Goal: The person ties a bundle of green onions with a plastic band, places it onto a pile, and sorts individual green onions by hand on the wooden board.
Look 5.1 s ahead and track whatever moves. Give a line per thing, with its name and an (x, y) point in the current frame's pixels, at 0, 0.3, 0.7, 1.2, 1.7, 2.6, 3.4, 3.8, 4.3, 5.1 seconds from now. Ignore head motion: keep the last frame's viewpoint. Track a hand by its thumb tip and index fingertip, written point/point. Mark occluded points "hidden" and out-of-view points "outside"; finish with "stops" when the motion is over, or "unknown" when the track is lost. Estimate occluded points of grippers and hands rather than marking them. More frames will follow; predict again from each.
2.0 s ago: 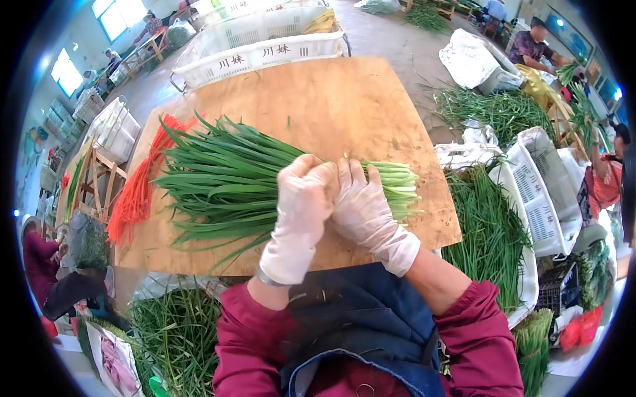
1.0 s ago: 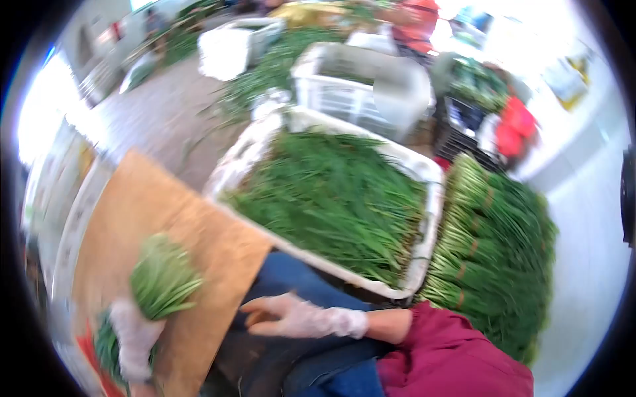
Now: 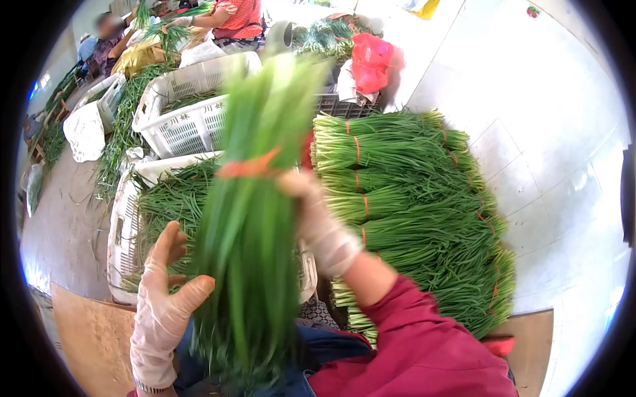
tied bundle of green onions: (253, 213) (452, 108) (425, 144) (383, 168) hidden hidden hidden hidden hidden hidden
left hand: (205, 280)/(169, 227) (198, 281)/(189, 259) (186, 299)/(181, 285) (185, 365)/(178, 352) outside unknown
right hand: (287, 177)/(237, 163) (470, 80)/(476, 65) (402, 156)/(408, 115) (364, 195)/(359, 165) (201, 281)/(192, 273) outside outside outside outside (99, 327)/(101, 331)

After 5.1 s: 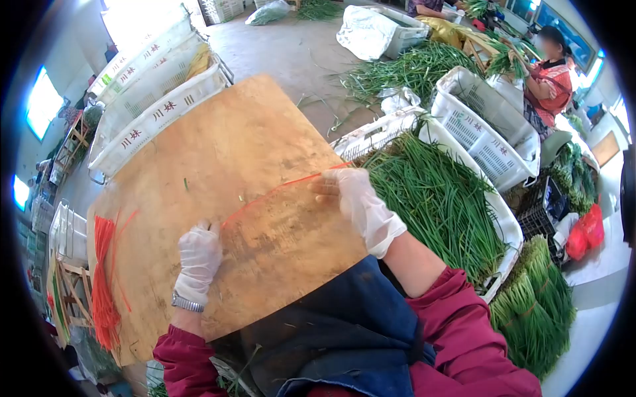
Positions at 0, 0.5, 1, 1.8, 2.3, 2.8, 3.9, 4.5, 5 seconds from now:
loose bunch of green onions: hidden hidden (439, 247) (436, 249) (432, 249) (445, 241) (506, 231) (142, 353) (161, 384)
left hand: (217, 235)/(214, 230) (325, 300)/(330, 287) (397, 300)/(404, 295) (398, 303)/(405, 298) (397, 302)/(403, 298) (404, 293)/(407, 294) (523, 288)/(520, 275) outside/(189, 375) outside
right hand: (327, 171)/(320, 174) (490, 206)/(487, 204) (445, 287)/(466, 273) (429, 304)/(459, 280) (432, 305)/(459, 281) (459, 282)/(461, 274) (498, 301)/(527, 268) outside/(193, 365) (193, 378)/(204, 365)

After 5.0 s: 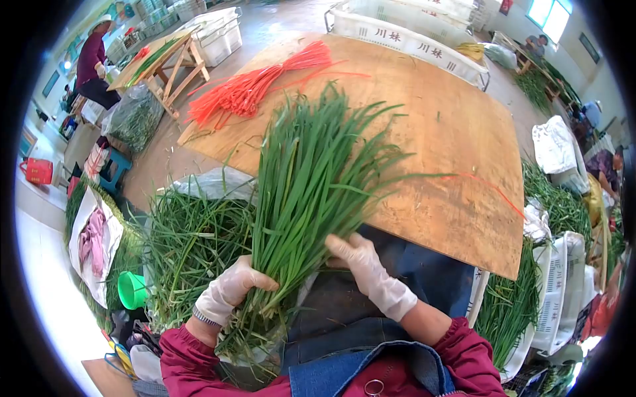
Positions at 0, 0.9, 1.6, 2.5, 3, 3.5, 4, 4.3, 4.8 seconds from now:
loose bunch of green onions: (298, 208) (217, 155) (192, 172) (242, 161) (227, 184) (291, 142) (337, 145) (359, 162) (377, 175)
left hand: (275, 285)/(285, 267) (206, 211)/(193, 173) (182, 182)/(169, 153) (134, 250)/(137, 237) (174, 262)/(180, 256) (203, 250)/(177, 229) (257, 221)/(251, 204) (230, 236)/(232, 234) (179, 276)/(157, 269)
right hand: (329, 237)/(326, 234) (179, 184)/(183, 160) (146, 198)/(147, 167) (152, 104)/(161, 115) (139, 93)/(162, 85) (219, 42)/(229, 48) (375, 35)/(374, 44) (407, 67)/(404, 71) (439, 101)/(436, 105)

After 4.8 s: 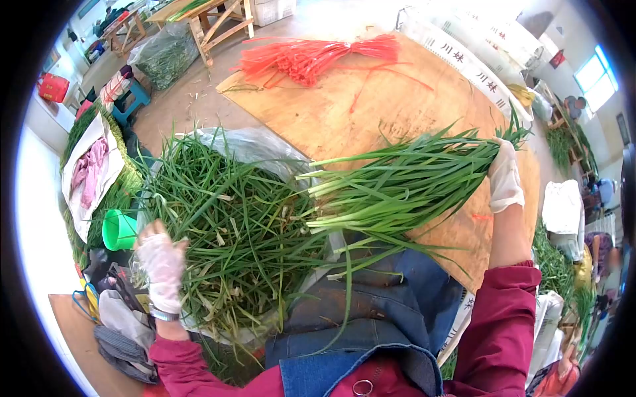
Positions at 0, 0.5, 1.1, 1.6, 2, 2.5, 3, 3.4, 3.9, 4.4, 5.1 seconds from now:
loose bunch of green onions: (407, 184) (406, 182) (375, 180) (354, 187) (376, 192) (377, 187) (372, 189) (376, 189) (381, 192) (373, 191) (371, 194)
left hand: (181, 236)/(158, 223) (333, 205)/(320, 198) (268, 201)/(262, 192) (238, 219)/(241, 201) (196, 214)/(203, 213) (334, 252)/(321, 237) (244, 269)/(230, 247) (228, 278)/(223, 276) (330, 221)/(333, 219) (312, 240)/(321, 241) (301, 245)/(277, 233)
right hand: (492, 136)/(487, 138) (500, 128)/(494, 131) (471, 134)/(464, 136) (475, 134)/(467, 137) (471, 146)/(461, 146) (471, 153)/(463, 155) (465, 155)/(459, 155) (473, 148)/(462, 148) (474, 154)/(458, 155) (467, 147)/(453, 147) (470, 158)/(454, 155)

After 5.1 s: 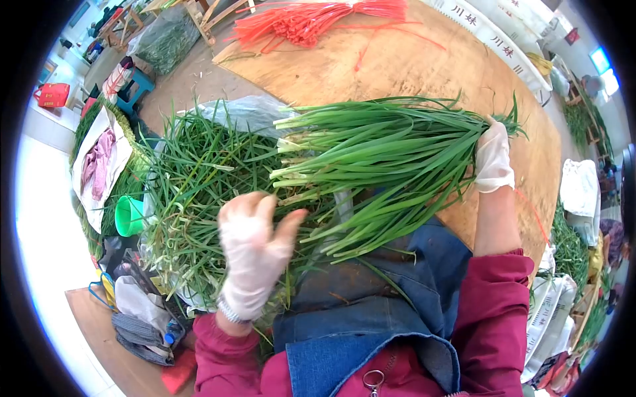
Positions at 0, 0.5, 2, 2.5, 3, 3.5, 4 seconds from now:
loose bunch of green onions: (383, 159) (379, 157) (379, 157) (382, 152) (379, 139) (384, 133) (380, 132)
left hand: (301, 214)/(273, 201) (281, 196)/(284, 195) (184, 216)/(184, 221) (341, 210)/(330, 197) (162, 213)/(159, 216) (309, 221)/(310, 217) (355, 230)/(355, 212)
right hand: (489, 120)/(472, 116) (484, 115)/(475, 117) (479, 116)/(476, 118) (486, 113)/(471, 111) (470, 124)/(472, 125) (477, 132)/(479, 134) (474, 129)/(476, 132)

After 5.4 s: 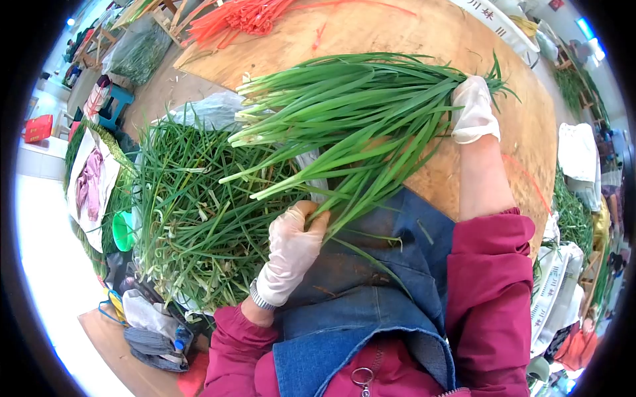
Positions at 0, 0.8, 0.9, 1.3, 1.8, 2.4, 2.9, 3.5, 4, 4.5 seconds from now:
loose bunch of green onions: (353, 109) (353, 112) (353, 110) (351, 112) (353, 112) (363, 108) (364, 114) (368, 116) (375, 118) (384, 123)
left hand: (322, 212)/(315, 208) (318, 224)/(313, 206) (311, 227)/(313, 213) (214, 232)/(208, 234) (331, 238)/(333, 230) (277, 211)/(272, 201) (325, 219)/(319, 210) (248, 191)/(236, 182) (261, 207)/(247, 192) (278, 203)/(276, 182)
right hand: (458, 90)/(456, 94) (457, 98)/(459, 101) (455, 100)/(457, 103) (455, 90)/(460, 92) (457, 71)/(453, 74) (467, 67)/(461, 70) (474, 72)/(464, 72) (476, 67)/(466, 69) (483, 73)/(466, 75) (482, 70)/(471, 74)

